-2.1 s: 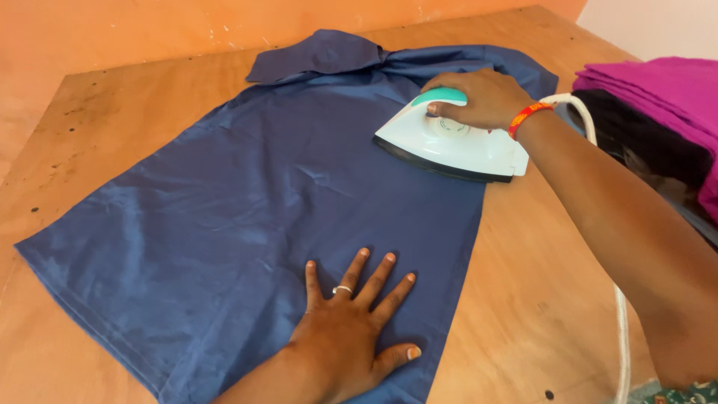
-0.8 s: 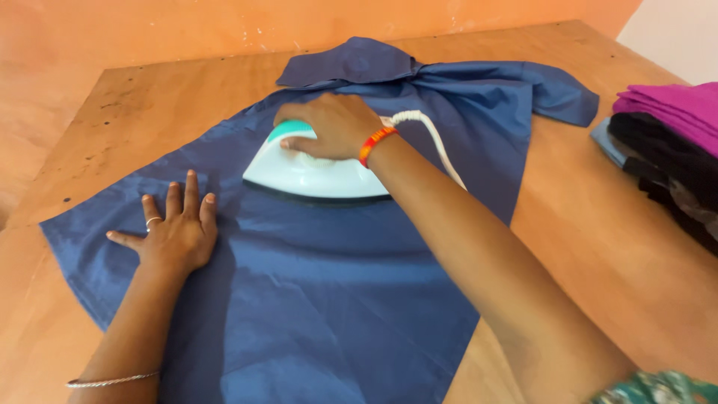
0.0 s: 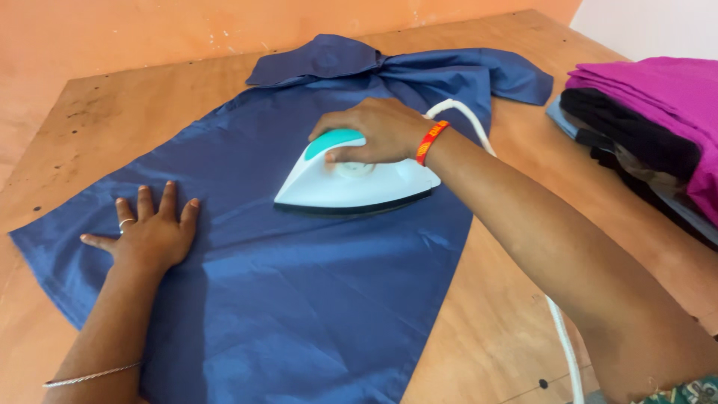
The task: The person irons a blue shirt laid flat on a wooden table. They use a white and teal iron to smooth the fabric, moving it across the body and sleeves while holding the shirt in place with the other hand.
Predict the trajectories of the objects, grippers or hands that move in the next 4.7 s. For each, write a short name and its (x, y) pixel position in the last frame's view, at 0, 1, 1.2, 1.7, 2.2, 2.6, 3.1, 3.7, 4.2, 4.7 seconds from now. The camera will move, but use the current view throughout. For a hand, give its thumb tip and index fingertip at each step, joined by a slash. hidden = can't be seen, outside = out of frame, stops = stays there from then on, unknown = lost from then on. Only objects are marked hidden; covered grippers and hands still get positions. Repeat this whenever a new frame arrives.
white and teal iron: (355, 180) (383, 140) (383, 141) (394, 159) (391, 145) (392, 134) (402, 179) (349, 125) (319, 164) (385, 216)
left hand: (195, 201)/(169, 182) (195, 201)/(170, 182) (195, 201)/(169, 182) (197, 201)/(171, 182) (199, 202)/(172, 182) (199, 202)/(173, 182) (198, 202)/(171, 183) (199, 206)/(171, 185) (200, 202)/(173, 182) (247, 204)/(233, 170)
right hand: (326, 162)/(317, 144) (359, 112)/(360, 95) (359, 113)/(360, 98) (368, 139)/(364, 121) (364, 122)/(362, 103) (366, 110)/(367, 93) (378, 162)/(366, 142) (319, 94)/(320, 79) (281, 141)/(280, 123) (357, 198)/(342, 173)

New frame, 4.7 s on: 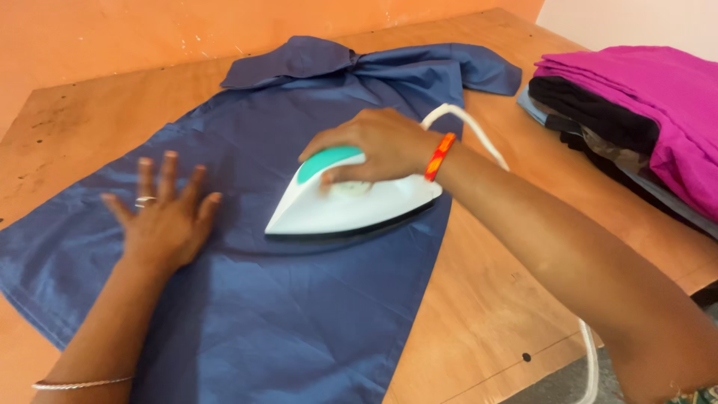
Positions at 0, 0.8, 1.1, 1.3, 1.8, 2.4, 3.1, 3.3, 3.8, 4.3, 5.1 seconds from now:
white and teal iron: (351, 200) (350, 140) (350, 179) (347, 215) (317, 287) (386, 151) (361, 114) (313, 131) (239, 164) (270, 222) (350, 142)
left hand: (217, 200)/(200, 168) (249, 214)/(234, 182) (242, 218)/(235, 184) (240, 217)/(232, 185) (235, 215)/(233, 182) (236, 214)/(232, 182) (241, 213)/(225, 177) (241, 213)/(212, 176) (153, 204)/(118, 183) (146, 200)/(139, 185) (207, 212)/(193, 183)
right hand: (323, 184)/(307, 161) (320, 118)/(321, 102) (319, 161)/(309, 142) (321, 198)/(304, 175) (293, 299)/(258, 265) (364, 135)/(352, 115) (324, 77)/(334, 60) (274, 95)/(283, 82) (181, 135)/(192, 115) (223, 205)/(221, 176) (321, 117)/(317, 99)

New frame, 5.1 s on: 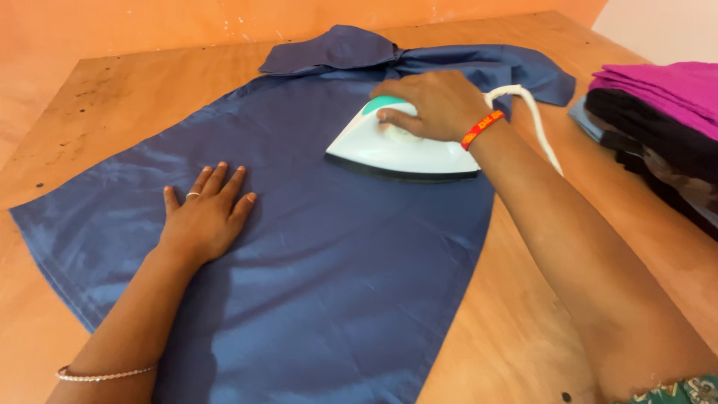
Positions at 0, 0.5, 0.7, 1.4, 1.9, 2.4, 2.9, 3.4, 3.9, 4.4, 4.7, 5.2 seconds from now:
white and teal iron: (404, 144) (417, 113) (420, 108) (445, 127) (425, 186) (335, 140) (285, 120) (195, 175) (264, 232) (374, 264) (433, 245) (454, 186)
left hand: (252, 198)/(240, 168) (256, 201)/(242, 168) (257, 200)/(244, 169) (258, 197)/(245, 168) (261, 201)/(228, 172) (266, 204)/(228, 173) (270, 203)/(211, 174) (85, 190)/(53, 178) (154, 198)/(118, 176) (229, 194)/(209, 168) (230, 198)/(211, 172) (232, 201)/(212, 163)
right hand: (379, 115)/(376, 97) (393, 76)/(400, 60) (396, 69)/(407, 55) (422, 79)/(440, 69) (397, 154)/(399, 135) (300, 106)/(308, 87) (240, 86)/(253, 71) (128, 151)/(140, 129) (213, 221)/(209, 189) (353, 256)/(333, 221) (419, 235)/(405, 206) (436, 165)/(438, 145)

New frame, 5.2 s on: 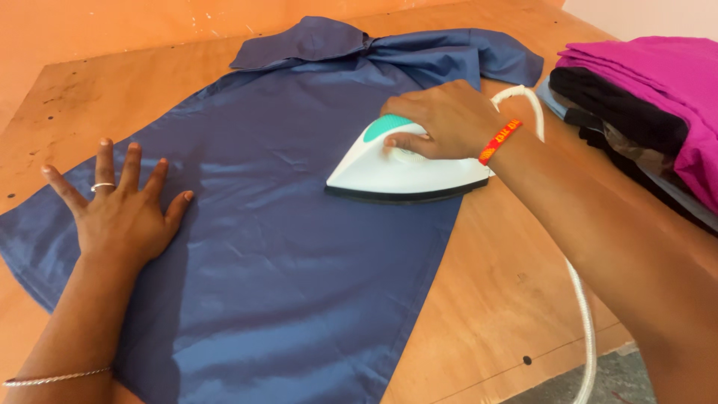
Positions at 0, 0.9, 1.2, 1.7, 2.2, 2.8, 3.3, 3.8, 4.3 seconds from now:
white and teal iron: (408, 165) (415, 122) (424, 136) (349, 163) (310, 136) (352, 177) (347, 121) (321, 104) (272, 143)
blue shirt: (267, 196) (267, 196) (267, 196) (224, 231) (210, 227) (231, 219) (222, 222) stops
left hand: (188, 196)/(164, 158) (404, 315)/(399, 246) (397, 337)/(396, 263) (292, 379)/(323, 323) (278, 357)/(289, 301) (170, 195)/(147, 166) stops
right hand: (388, 145)/(390, 124) (387, 86)/(406, 71) (392, 100)/(415, 85) (308, 127)/(329, 108) (266, 102)/(286, 86) (323, 157)/(326, 130) (314, 87)/(332, 72) (279, 60)/(298, 52) (221, 114)/(238, 96)

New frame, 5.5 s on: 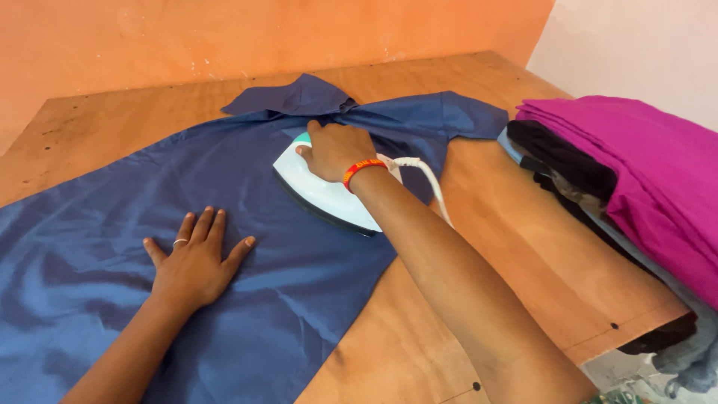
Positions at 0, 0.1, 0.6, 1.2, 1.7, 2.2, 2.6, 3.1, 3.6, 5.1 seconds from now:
white and teal iron: (333, 185) (334, 183) (334, 155) (345, 149) (342, 191) (307, 269) (347, 208) (361, 178) (362, 177) (374, 172)
left hand: (250, 241)/(218, 211) (250, 238)/(221, 208) (294, 285)/(291, 241) (295, 283)/(293, 239) (249, 232)/(220, 178) (231, 227)/(225, 208) (234, 228)/(230, 208) (235, 230)/(228, 208) (237, 230)/(228, 208) (338, 368)/(339, 286)
right hand: (301, 150)/(319, 137) (300, 148)/(318, 136) (309, 122)/(322, 109) (314, 120)/(330, 105) (314, 166)/(343, 159) (276, 254)/(307, 230) (314, 183)/(339, 174) (330, 148)/(356, 147) (330, 149)/(361, 149) (343, 141)/(369, 136)

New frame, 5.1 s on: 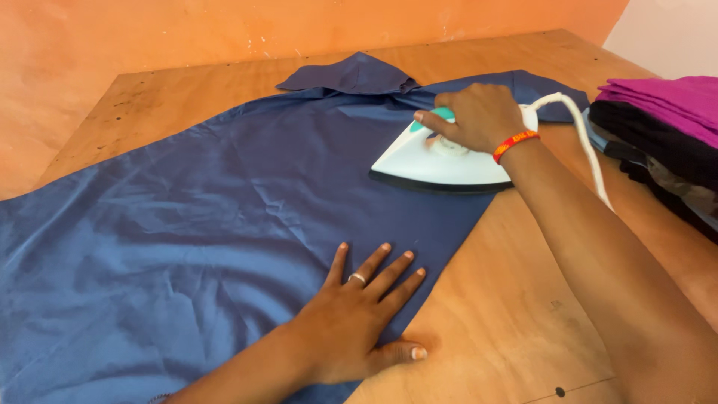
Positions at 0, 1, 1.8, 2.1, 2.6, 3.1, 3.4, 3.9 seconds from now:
white and teal iron: (448, 154) (403, 131) (394, 181) (364, 204) (331, 173) (356, 190) (400, 174) (413, 165)
blue shirt: (256, 227) (249, 217) (245, 223) (246, 217) (245, 220) (240, 226) (238, 224) (248, 215)
left hand: (421, 354)/(417, 270) (365, 346)/(382, 291) (250, 256)/(225, 212) (204, 262)/(212, 217) (199, 252)/(190, 205) (214, 268)/(211, 222) (226, 271)/(218, 227) (217, 159)/(204, 153)
right hand: (420, 119)/(443, 116) (366, 90)/(403, 101) (350, 151)/(392, 145) (317, 181)/(355, 160) (273, 144)/(313, 129) (316, 172)/(352, 151) (360, 149)/(395, 134) (374, 149)/(407, 130)

